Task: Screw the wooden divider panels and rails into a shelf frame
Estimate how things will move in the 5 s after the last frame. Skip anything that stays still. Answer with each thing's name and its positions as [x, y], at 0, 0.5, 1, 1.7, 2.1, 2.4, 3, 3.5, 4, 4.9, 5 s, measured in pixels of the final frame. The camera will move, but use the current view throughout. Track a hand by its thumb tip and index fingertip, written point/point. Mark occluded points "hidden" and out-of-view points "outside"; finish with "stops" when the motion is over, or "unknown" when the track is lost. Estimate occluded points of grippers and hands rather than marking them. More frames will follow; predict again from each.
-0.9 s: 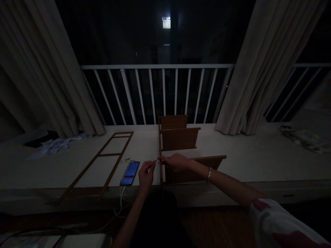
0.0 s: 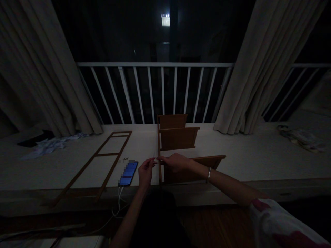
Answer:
small metal hex key: [154, 163] [154, 160] [154, 162] [152, 170] [153, 167] [153, 164] [154, 165] [154, 164] stops
left hand: [153, 162]/[155, 159] [154, 164]/[156, 161] [154, 164]/[154, 160] [153, 164]/[154, 167] [154, 164]/[154, 165] [153, 163]/[153, 164] [153, 165]/[154, 163] [154, 166]/[155, 163] [154, 163]/[155, 162] stops

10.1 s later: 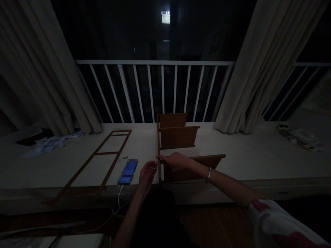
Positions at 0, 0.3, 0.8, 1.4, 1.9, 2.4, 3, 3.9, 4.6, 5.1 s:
small metal hex key: [155, 164] [155, 163] [154, 164] [151, 158] [152, 156] [153, 159] [154, 162] [154, 166] [153, 162] [154, 160]
left hand: [153, 167]/[154, 162] [154, 170]/[154, 163] [153, 168]/[154, 163] [153, 162]/[153, 164] [153, 162]/[155, 161] [154, 162]/[152, 156] [153, 161]/[154, 161] [153, 164]/[154, 163] [152, 162]/[155, 162] [154, 161]/[152, 156]

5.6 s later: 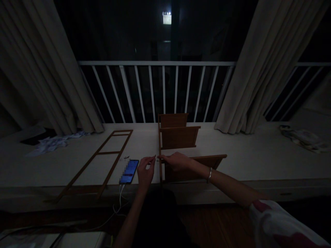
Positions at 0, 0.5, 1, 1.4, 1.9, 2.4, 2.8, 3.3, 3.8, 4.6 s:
small metal hex key: [155, 159] [154, 165] [154, 166] [154, 168] [154, 166] [154, 164] [155, 163] [155, 160] [154, 157] [154, 162]

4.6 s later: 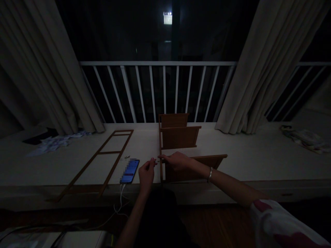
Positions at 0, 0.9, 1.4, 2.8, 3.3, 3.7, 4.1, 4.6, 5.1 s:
small metal hex key: [155, 162] [156, 167] [157, 163] [157, 160] [155, 155] [155, 156] [156, 159] [155, 159] [155, 164]
left hand: [154, 161]/[157, 161] [157, 163]/[157, 159] [158, 164]/[157, 162] [157, 160]/[158, 160] [157, 159]/[158, 156] [157, 161]/[156, 152] [156, 159]/[157, 156] [158, 160]/[158, 160] [160, 163]/[161, 160]

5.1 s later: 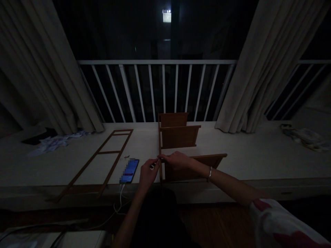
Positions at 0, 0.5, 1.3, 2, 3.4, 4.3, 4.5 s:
small metal hex key: [154, 164] [155, 164] [155, 161] [155, 163] [154, 155] [155, 161] [155, 162]
left hand: [159, 163]/[160, 160] [155, 168]/[159, 158] [156, 167]/[156, 157] [155, 164]/[156, 164] [155, 158]/[154, 151] [153, 160]/[156, 161] [154, 161]/[156, 162]

